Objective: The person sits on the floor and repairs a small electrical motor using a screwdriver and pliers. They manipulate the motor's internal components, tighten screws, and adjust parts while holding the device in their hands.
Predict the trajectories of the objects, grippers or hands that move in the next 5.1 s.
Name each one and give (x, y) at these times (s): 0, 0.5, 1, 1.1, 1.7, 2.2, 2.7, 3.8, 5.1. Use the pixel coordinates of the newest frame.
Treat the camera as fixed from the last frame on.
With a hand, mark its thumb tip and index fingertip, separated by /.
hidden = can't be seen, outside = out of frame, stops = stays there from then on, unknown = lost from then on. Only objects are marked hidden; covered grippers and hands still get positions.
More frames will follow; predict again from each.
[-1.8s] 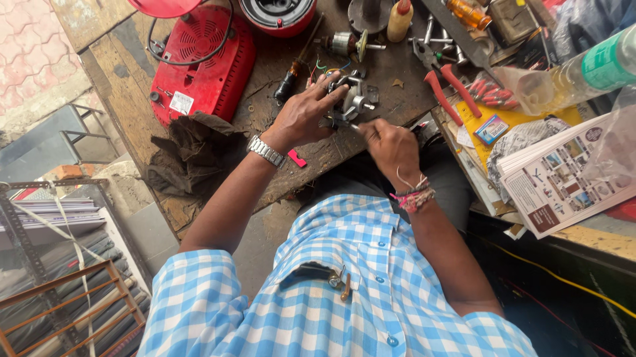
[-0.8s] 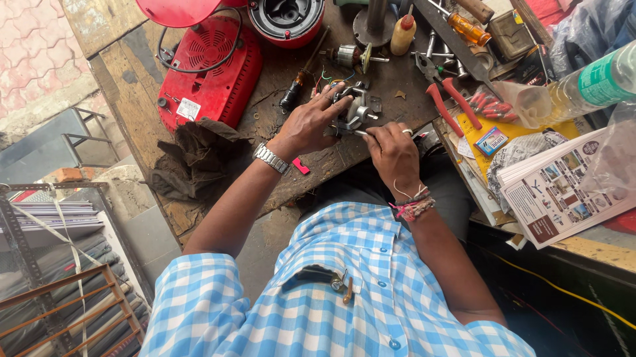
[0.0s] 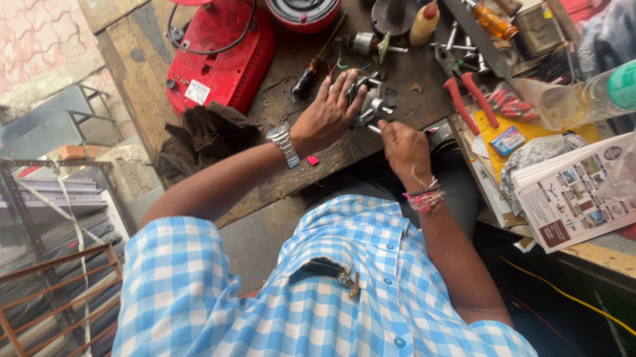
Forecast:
small electric motor with metal bracket and wires: (366, 99) (366, 102) (367, 103) (365, 102) (362, 95) (363, 96) (362, 95) (358, 101) (350, 113)
silver tubular socket spanner: (382, 133) (381, 134) (383, 135) (381, 133) (379, 128) (382, 126) (382, 126) (422, 101) (380, 111)
left hand: (348, 115)/(360, 82) (348, 118)/(364, 87) (347, 118)/(366, 89) (348, 119)/(365, 88) (348, 122)/(365, 77) (345, 125)/(366, 79) (342, 128)/(366, 81) (348, 138)/(363, 88) (342, 146)/(349, 108)
right hand: (377, 127)/(383, 134) (378, 127)/(384, 127) (377, 124)/(385, 126) (372, 130)/(383, 129) (377, 122)/(381, 121) (374, 130)/(381, 123) (374, 131)/(381, 120) (426, 110)/(429, 98) (376, 120)/(383, 110)

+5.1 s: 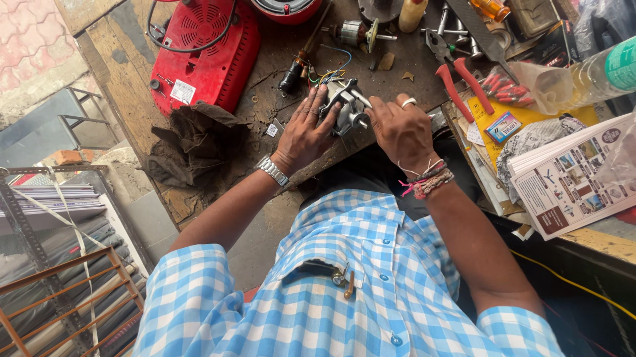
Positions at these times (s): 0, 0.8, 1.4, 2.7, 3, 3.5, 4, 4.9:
small electric motor with metal bracket and wires: (342, 105) (346, 94) (349, 92) (348, 94) (347, 94) (343, 101) (347, 94) (347, 94)
silver tubular socket spanner: (369, 104) (402, 100) (397, 83) stops
dark brown rag: (197, 145) (197, 145) (197, 145) (197, 145) (197, 145) (197, 145) (197, 145) (318, 142)
left hand: (335, 139)/(340, 101) (343, 129)/(349, 82) (340, 127)/(339, 67) (336, 136)/(339, 80) (337, 137)/(339, 80) (340, 136)/(340, 83) (260, 124)/(216, 87) (311, 139)/(304, 140)
right hand: (367, 112)/(375, 101) (407, 101)/(409, 105) (344, 109)/(377, 67) (343, 108)/(375, 73) (345, 109)/(372, 66) (365, 94)/(388, 68) (490, 120)/(399, 91) (324, 134)/(312, 126)

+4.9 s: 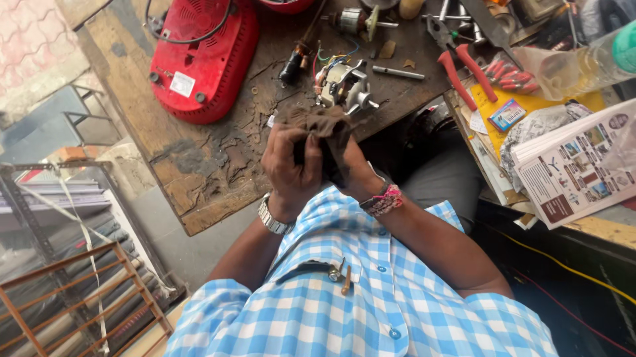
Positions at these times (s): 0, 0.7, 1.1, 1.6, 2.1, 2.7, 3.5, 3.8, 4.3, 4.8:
small electric motor with metal bracket and wires: (344, 87) (341, 93) (340, 111) (353, 121) (352, 120) (364, 111) (356, 103) (346, 101) (333, 91) (334, 90)
dark brown rag: (318, 139) (238, 124) stops
left hand: (311, 136)/(304, 137) (308, 112)/(300, 105) (327, 97)/(327, 105) (354, 125)/(328, 104) (374, 125)/(306, 94) (386, 127)/(327, 75) (375, 119)/(322, 70) (364, 104)/(306, 73) (340, 76)/(295, 73) (344, 70)/(293, 75)
right hand: (324, 131)/(313, 124) (333, 111)/(378, 57) (330, 133)/(367, 86) (340, 145)/(386, 107) (343, 150)/(385, 116) (372, 150)/(392, 121) (423, 107)/(436, 86) (399, 128)/(407, 113) (401, 77)/(409, 72) (389, 84)/(398, 76)

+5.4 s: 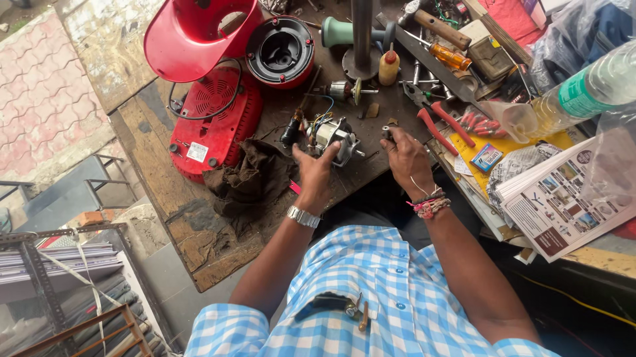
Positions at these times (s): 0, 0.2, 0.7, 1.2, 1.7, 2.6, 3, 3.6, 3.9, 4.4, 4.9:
silver tubular socket spanner: (389, 135) (378, 133) (362, 136) (362, 139) (369, 133) (374, 142) (365, 141) (372, 144) stops
small green-handled screwdriver: (433, 96) (433, 96) (433, 96) (433, 96) (433, 96) (433, 96) (433, 96) (433, 96) (433, 96) (411, 78) (401, 123)
left hand: (336, 144)/(294, 142) (325, 152)/(268, 138) (358, 156)/(337, 101) (360, 153)/(338, 102) (359, 157)/(336, 102) (361, 156)/(351, 111) (365, 145)/(362, 126) stops
right hand: (381, 142)/(386, 129) (376, 143)/(376, 124) (364, 141)/(366, 134) (361, 140)/(362, 134) (367, 139)/(373, 130) (376, 145)/(377, 138) (368, 146)/(372, 143) (421, 100)/(432, 89) (413, 123)/(414, 104) (414, 85)/(415, 79) (404, 125)/(413, 108)

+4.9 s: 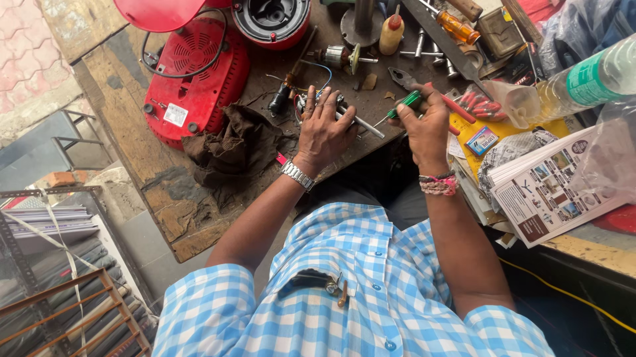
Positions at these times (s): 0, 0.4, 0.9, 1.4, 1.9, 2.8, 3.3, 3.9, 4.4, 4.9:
small electric motor with metal bracket and wires: (324, 110) (323, 110) (325, 109) (324, 109) (325, 109) (324, 109) (325, 109) (332, 95) stops
silver tubular socket spanner: (364, 124) (363, 124) (363, 122) (361, 121) (366, 120) (364, 118) (364, 108) (360, 131) (348, 127) (352, 128)
small green-handled screwdriver: (396, 109) (394, 109) (381, 120) (372, 128) (371, 130) (369, 135) (374, 132) (372, 126) (370, 120) (361, 152)
left hand: (355, 126)/(352, 107) (353, 123)/(352, 106) (355, 124)/(354, 106) (357, 124)/(352, 100) (359, 124)/(350, 100) (358, 123)/(346, 94) (358, 121)/(346, 84) (361, 95)/(348, 45) (363, 96)/(351, 55) (363, 96)/(350, 63)
right hand: (400, 104)/(410, 86) (394, 101)/(405, 80) (374, 151)/(373, 115) (363, 132)/(372, 114) (366, 123)/(373, 124) (376, 107)/(363, 122) (378, 110)/(371, 110) (371, 138)/(371, 129) (371, 135)/(358, 123) (366, 115)/(364, 125)

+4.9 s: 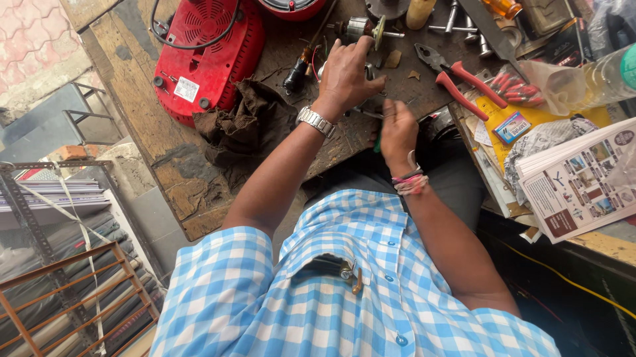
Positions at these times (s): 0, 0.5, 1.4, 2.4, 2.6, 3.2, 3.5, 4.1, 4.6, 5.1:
left hand: (383, 78)/(370, 42) (383, 76)/(370, 45) (382, 78)/(371, 42) (384, 78)/(370, 47) (384, 78)/(370, 45) (385, 79)/(372, 43) (385, 81)/(373, 43) (384, 82)/(374, 50) (378, 95)/(371, 67) (375, 92)/(370, 58)
right hand: (385, 100)/(382, 110) (385, 125)/(380, 115) (385, 102)/(377, 114) (389, 120)/(377, 104) (389, 121)/(379, 105) (379, 109)/(383, 109) (384, 102)/(385, 111) (391, 100)/(377, 115) (381, 121)/(380, 122) (442, 78)/(447, 71)

